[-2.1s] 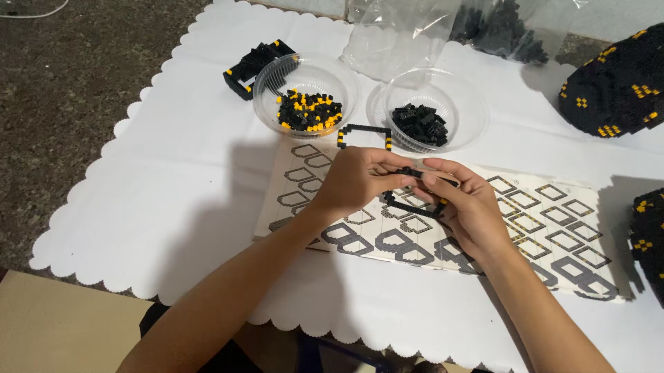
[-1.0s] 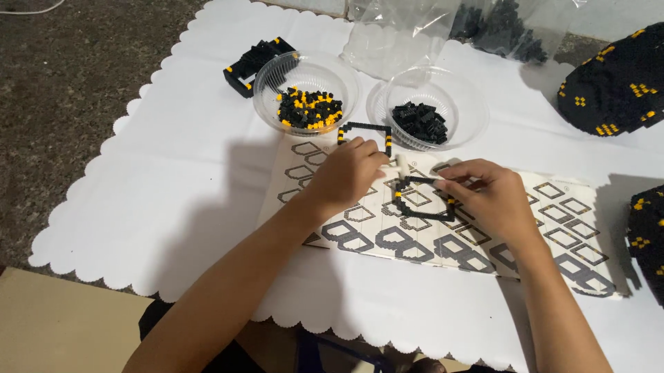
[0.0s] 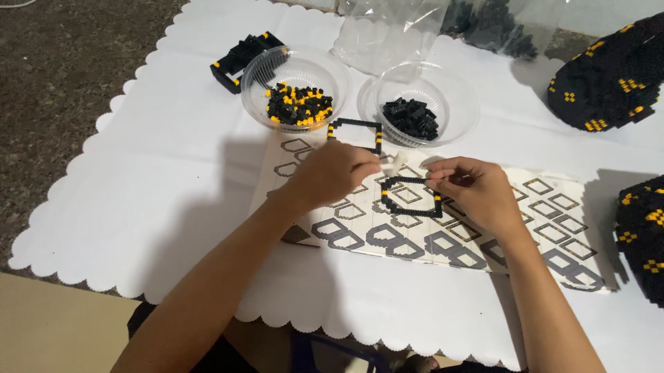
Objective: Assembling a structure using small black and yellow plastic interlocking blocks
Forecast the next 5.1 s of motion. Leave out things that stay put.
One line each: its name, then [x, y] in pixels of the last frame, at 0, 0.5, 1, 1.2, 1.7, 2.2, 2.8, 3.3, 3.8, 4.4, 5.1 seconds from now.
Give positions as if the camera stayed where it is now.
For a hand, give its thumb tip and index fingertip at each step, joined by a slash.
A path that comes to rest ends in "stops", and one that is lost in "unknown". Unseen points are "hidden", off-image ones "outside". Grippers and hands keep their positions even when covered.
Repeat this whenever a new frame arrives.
black and yellow block frame: [412, 196] [412, 196] [414, 196] [413, 194] [406, 190] [397, 190] stops
small white plastic mallet: [394, 164] [404, 164] [384, 187] [392, 192] [416, 169] [413, 158] [379, 160] [375, 184] [368, 183] [366, 182] [369, 191]
left hand: [376, 162]/[380, 167] [379, 165]/[385, 165] [366, 184]/[368, 186] [375, 189]/[380, 191] [391, 173]/[399, 170] [396, 160]/[391, 164] [364, 157]/[353, 167] [358, 180]/[354, 180] [350, 182]/[346, 180] [350, 176]/[346, 176] [355, 189]/[351, 187]
right hand: [434, 187]/[425, 171] [430, 187]/[426, 167] [434, 215]/[426, 176] [431, 213]/[422, 171] [423, 213]/[423, 168] [410, 215]/[419, 159] stops

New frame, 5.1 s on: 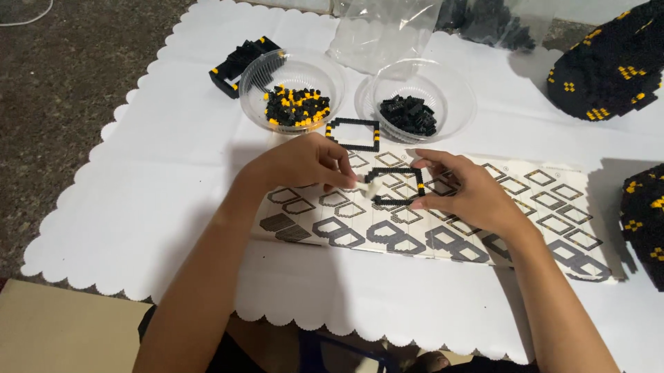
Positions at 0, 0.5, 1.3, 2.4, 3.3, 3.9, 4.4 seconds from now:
black and yellow block frame: [395, 185] [394, 185] [396, 188] [426, 137] [420, 136] [408, 150] [410, 146]
black and yellow block frame: [353, 134] [353, 134] [353, 134] [353, 134] [367, 138] [388, 133] [389, 132]
small white plastic mallet: [367, 188] [367, 140] hidden [382, 170] stops
left hand: [353, 186]/[349, 185] [349, 145]/[354, 141] [387, 166]/[390, 164] [365, 119]/[369, 119] [364, 132]/[364, 140] [417, 179]/[413, 156] [411, 177]/[416, 148]
right hand: [411, 206]/[415, 153] [419, 207]/[419, 151] [427, 192]/[424, 140] [449, 153]/[443, 149] [441, 155]/[445, 144] [424, 174]/[422, 161] [424, 173]/[418, 149]

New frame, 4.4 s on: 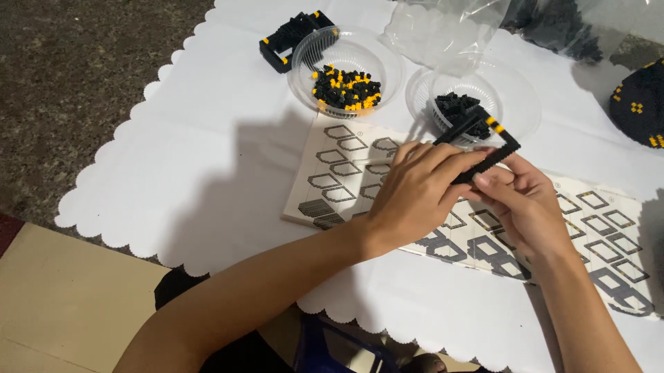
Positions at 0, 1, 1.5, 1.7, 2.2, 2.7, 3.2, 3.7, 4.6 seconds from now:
black and yellow block frame: [483, 148] [441, 135] [418, 143] [414, 124] [311, 153] [298, 152] stops
black and yellow block frame: [469, 131] [435, 129] [416, 140] [414, 123] [311, 151] [298, 150] stops
small black block piece: hidden hidden hidden hidden hidden hidden hidden [484, 151] [492, 163]
left hand: [471, 182]/[485, 152] [423, 165]/[437, 154] [393, 173]/[406, 157] [387, 155]/[409, 133] [300, 171]/[301, 160] [473, 119]/[472, 114] [472, 98]/[479, 87] [478, 159]/[492, 136] [495, 177]/[503, 157]
right hand: [480, 179]/[475, 152] [439, 200]/[436, 168] [459, 186]/[459, 166] [459, 186]/[459, 167] [483, 163]/[487, 154] [495, 162]/[502, 141] [500, 161]/[507, 143] [490, 163]/[494, 148] [503, 167]/[496, 159]

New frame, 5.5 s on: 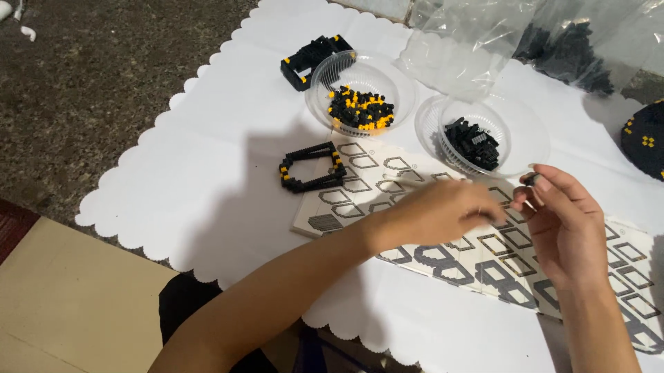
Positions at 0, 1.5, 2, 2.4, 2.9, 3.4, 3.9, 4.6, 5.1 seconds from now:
small black block piece: [529, 179] [501, 182] [500, 182] [502, 184] [496, 187] [495, 189] [503, 191] [498, 195] [467, 218]
left hand: [488, 222]/[504, 220] [495, 180]/[499, 171] [496, 183]/[497, 173] [496, 181]/[496, 175] [490, 183]/[492, 175] [486, 185]/[492, 175] [496, 190]/[502, 178] [494, 201]/[498, 187] [443, 196]/[434, 186]
right hand: [538, 184]/[533, 169] [507, 192]/[511, 177] [502, 193]/[509, 177] [498, 193]/[506, 175] [499, 196]/[504, 178] [502, 198]/[502, 182] [508, 204]/[506, 187] [505, 198]/[501, 193] [477, 218]/[479, 217]

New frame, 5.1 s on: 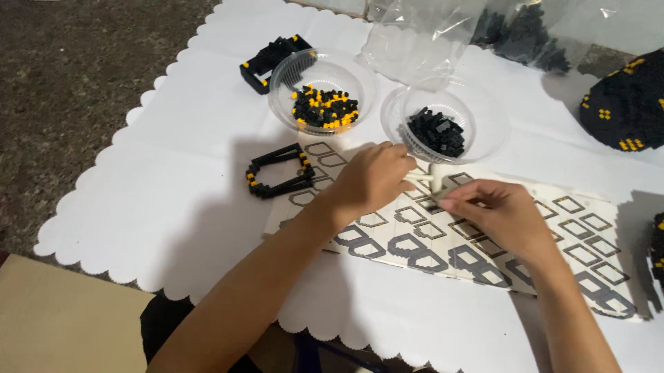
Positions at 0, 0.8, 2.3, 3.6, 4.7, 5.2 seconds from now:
small white plastic mallet: [432, 178] [426, 167] [428, 157] [412, 170] [418, 178] [418, 178]
small black block piece: [434, 205] [429, 205] [423, 200] [428, 190] [427, 179] [442, 171]
left hand: [411, 186]/[402, 176] [409, 171]/[414, 164] [409, 163]/[419, 151] [369, 180]/[410, 160] [428, 183]/[427, 189] [385, 124]/[391, 125]
right hand: [443, 203]/[446, 203] [442, 214]/[438, 187] [430, 214]/[428, 180] [445, 203]/[440, 176] [442, 189]/[439, 173] [450, 181]/[442, 167]

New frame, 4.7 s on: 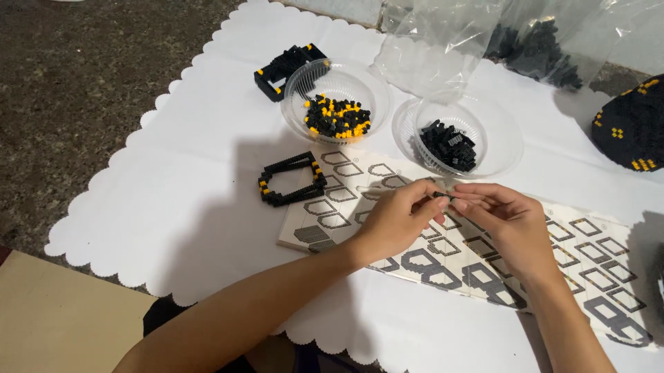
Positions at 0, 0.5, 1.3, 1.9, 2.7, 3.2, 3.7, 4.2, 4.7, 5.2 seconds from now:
small black block piece: [443, 196] [459, 188] [463, 185] [460, 187] [457, 190] [449, 196] [450, 199] [456, 193] [452, 189] [451, 189]
left hand: [445, 200]/[443, 206] [405, 140]/[410, 141] [339, 128]/[357, 103] [352, 139]/[353, 133] [389, 128]/[378, 122] [438, 189]/[438, 182] [442, 197]/[442, 190] [446, 197]/[447, 189] [439, 188]/[446, 177] [444, 191]/[447, 180]
right hand: [458, 206]/[455, 189] [468, 199]/[459, 184] [469, 202]/[465, 185] [465, 203]/[462, 189] [461, 205]/[456, 194] [455, 212]/[447, 196] [459, 205]/[443, 188] [459, 203]/[456, 186] [461, 200]/[465, 179] [458, 199]/[461, 181]

